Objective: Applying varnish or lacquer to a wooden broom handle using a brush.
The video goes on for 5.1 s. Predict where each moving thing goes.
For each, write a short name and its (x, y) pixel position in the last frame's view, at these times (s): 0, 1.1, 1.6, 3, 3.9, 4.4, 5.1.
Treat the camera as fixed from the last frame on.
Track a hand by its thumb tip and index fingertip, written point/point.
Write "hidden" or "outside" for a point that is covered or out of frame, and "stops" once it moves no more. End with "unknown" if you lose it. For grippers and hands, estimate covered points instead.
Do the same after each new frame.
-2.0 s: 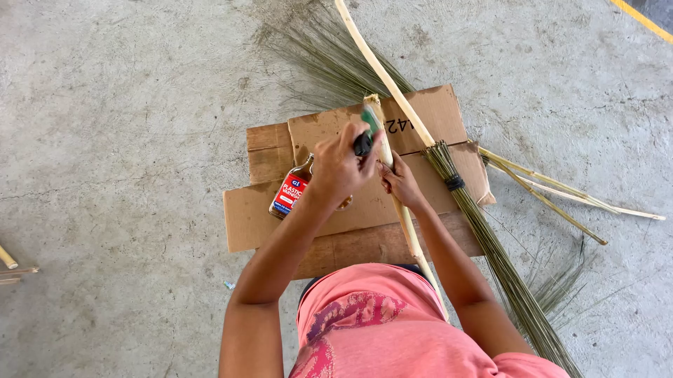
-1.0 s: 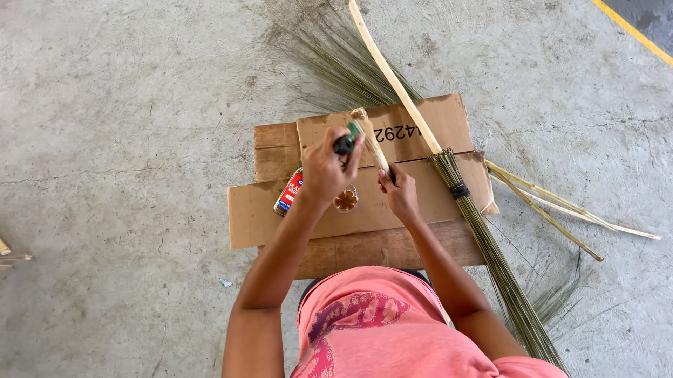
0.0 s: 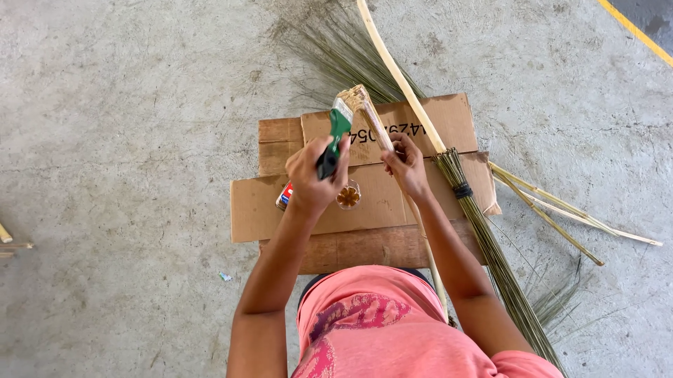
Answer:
green and black paintbrush: (339, 126) (368, 149) (369, 135) (340, 90) (374, 135) (322, 99) (429, 140)
stick broom with knobbly yellowish handle: (404, 189) (406, 193) (407, 195) (408, 204) (412, 204) (419, 207) (457, 181)
left hand: (348, 144)/(335, 141) (376, 166)/(363, 163) (381, 155)/(369, 152) (353, 119)/(344, 131) (378, 152)/(366, 142) (319, 139)/(303, 130) (437, 157)/(442, 154)
right hand: (382, 151)/(384, 145) (395, 148)/(388, 150) (396, 144)/(386, 145) (391, 152)/(394, 153) (412, 152)/(400, 156) (419, 146)/(406, 159) outside

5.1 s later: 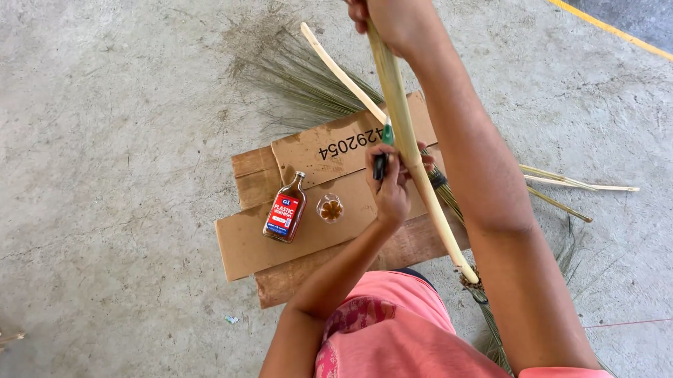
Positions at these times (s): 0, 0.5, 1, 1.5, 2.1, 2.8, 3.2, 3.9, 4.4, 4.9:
green and black paintbrush: (386, 142) (317, 92) (264, 80) (288, 109) (261, 136) (250, 150) (218, 151) (230, 190) (237, 201) (269, 204)
stick broom with knobbly yellowish handle: (419, 173) (393, 202) (391, 203) (370, 111) (424, 47) (445, 195) (456, 217) (443, 219) (423, 213) (411, 212)
left hand: (396, 155)/(401, 152) (283, 82)/(300, 92) (227, 51)/(251, 41) (294, 93)/(297, 92) (265, 120)/(267, 128) (260, 142)/(253, 128) (226, 147)/(215, 133) (237, 182)/(232, 185) (241, 193)/(242, 192) (270, 197)/(264, 194)
right hand: outside/(358, 8) (421, 212)/(413, 161) (418, 252)/(422, 236) (374, 147)/(385, 135) (411, 79)/(437, 43) (484, 226)/(499, 208) (508, 253)/(521, 230) (487, 253)/(481, 214) (450, 241)/(445, 217) (359, 194)/(347, 176)

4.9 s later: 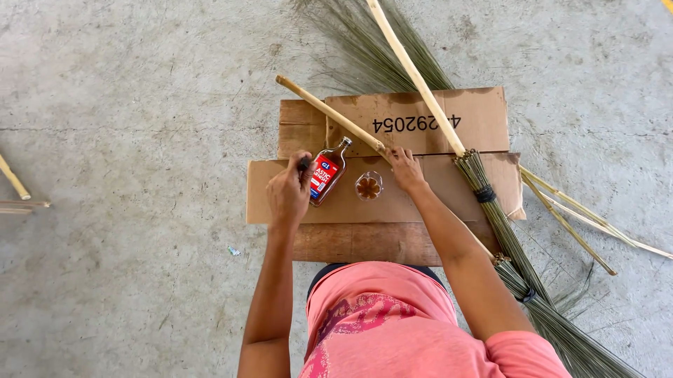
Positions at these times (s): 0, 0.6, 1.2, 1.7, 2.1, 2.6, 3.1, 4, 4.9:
green and black paintbrush: (306, 165) (355, 188) (356, 184) (358, 192) (352, 188) (357, 193) (357, 193) stops
stick broom with knobbly yellowish handle: (442, 207) (446, 216) (450, 227) (450, 222) (450, 224) stops
varnish bottle with red label: (325, 174) (325, 174) (325, 174) (325, 174) (325, 174) (325, 174) (326, 175) (341, 207) (335, 207)
left hand: (313, 162)/(306, 156) (358, 182)/(351, 181) (365, 181)/(354, 177) (365, 190)/(354, 186) (352, 183)/(344, 184) (364, 192)/(354, 186) (334, 199)/(317, 160) (361, 213)/(323, 180) (356, 192)/(350, 185)
right hand: (394, 171)/(387, 148) (411, 193)/(403, 167) (403, 182)/(401, 167) (401, 177)/(396, 161) (400, 179)/(397, 161) stops

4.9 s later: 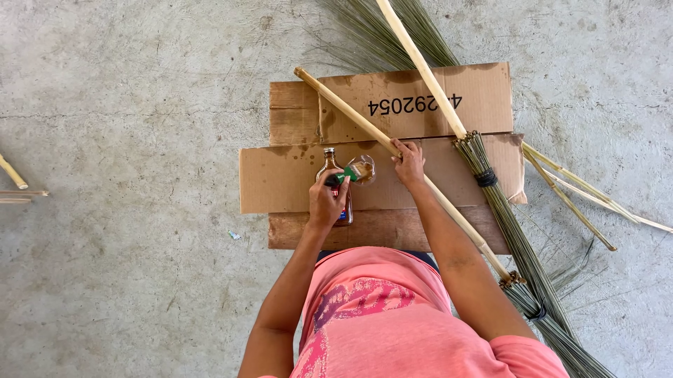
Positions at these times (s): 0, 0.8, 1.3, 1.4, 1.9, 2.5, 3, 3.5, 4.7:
green and black paintbrush: (347, 175) (345, 176) (297, 100) (304, 92) (313, 84) (311, 87) (306, 90) (311, 80) (331, 87)
stick broom with knobbly yellowish handle: (450, 210) (449, 209) (443, 205) stops
left hand: (350, 179)/(343, 172) (344, 174)/(340, 172) (291, 94)/(293, 102) (303, 85)/(303, 93) (311, 75)/(305, 79) (316, 80)/(310, 79) (311, 88)/(308, 86) (317, 86)/(309, 78) (338, 86)/(332, 86)

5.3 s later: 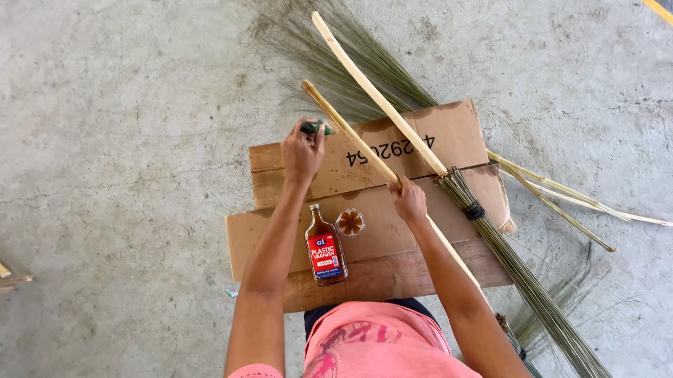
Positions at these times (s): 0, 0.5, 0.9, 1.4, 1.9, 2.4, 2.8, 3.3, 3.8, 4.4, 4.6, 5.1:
green and black paintbrush: (320, 128) (330, 121) (331, 100) (351, 93) (366, 78) (384, 65) (406, 82) (390, 102) (365, 122) (338, 121) (338, 144) (353, 166)
stick broom with knobbly yellowish handle: (439, 234) (434, 231) (388, 181) (385, 181) (386, 179) (383, 181) (383, 181) (384, 184) (382, 182) (382, 185) (384, 185) (387, 189)
left hand: (321, 127)/(315, 125) (335, 121)/(329, 119) (335, 96)/(329, 96) (362, 96)/(353, 93) (371, 78)/(362, 79) (384, 63)/(375, 56) (402, 77)/(394, 75) (393, 102)/(386, 96) (376, 128)/(367, 121) (348, 123)/(341, 113) (348, 150)/(339, 142) (363, 167)/(357, 164)
right hand: (388, 182)/(397, 181) (386, 181)/(391, 177) (382, 185)/(389, 177) (379, 188)/(386, 170) (384, 182)/(386, 169) (377, 189)/(383, 188) (378, 188)/(386, 186) (378, 188)/(385, 184) (375, 187)/(381, 183) (379, 183)/(384, 186) (378, 186)/(386, 188) (380, 190)/(385, 183)

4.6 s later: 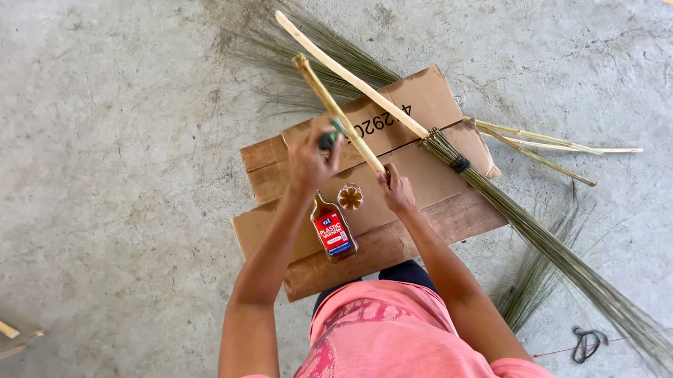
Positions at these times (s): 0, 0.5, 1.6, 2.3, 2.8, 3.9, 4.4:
green and black paintbrush: (331, 135) (349, 153) (284, 66) (367, 112) (393, 113) (371, 157) (375, 163)
stick broom with knobbly yellowish handle: (381, 171) (385, 173) (386, 178) (384, 178) (384, 178) (395, 173) (404, 179)
left hand: (342, 138)/(332, 133) (359, 152)/(353, 150) (292, 60)/(286, 59) (368, 113)/(358, 107) (391, 112)/(383, 103) (375, 157)/(370, 154) (387, 170)/(381, 167)
right hand: (376, 172)/(384, 174) (378, 176)/(382, 169) (380, 182)/(384, 178) (379, 181)/(383, 172) (377, 181)/(385, 176) (394, 162)/(388, 179) (393, 172)/(386, 168)

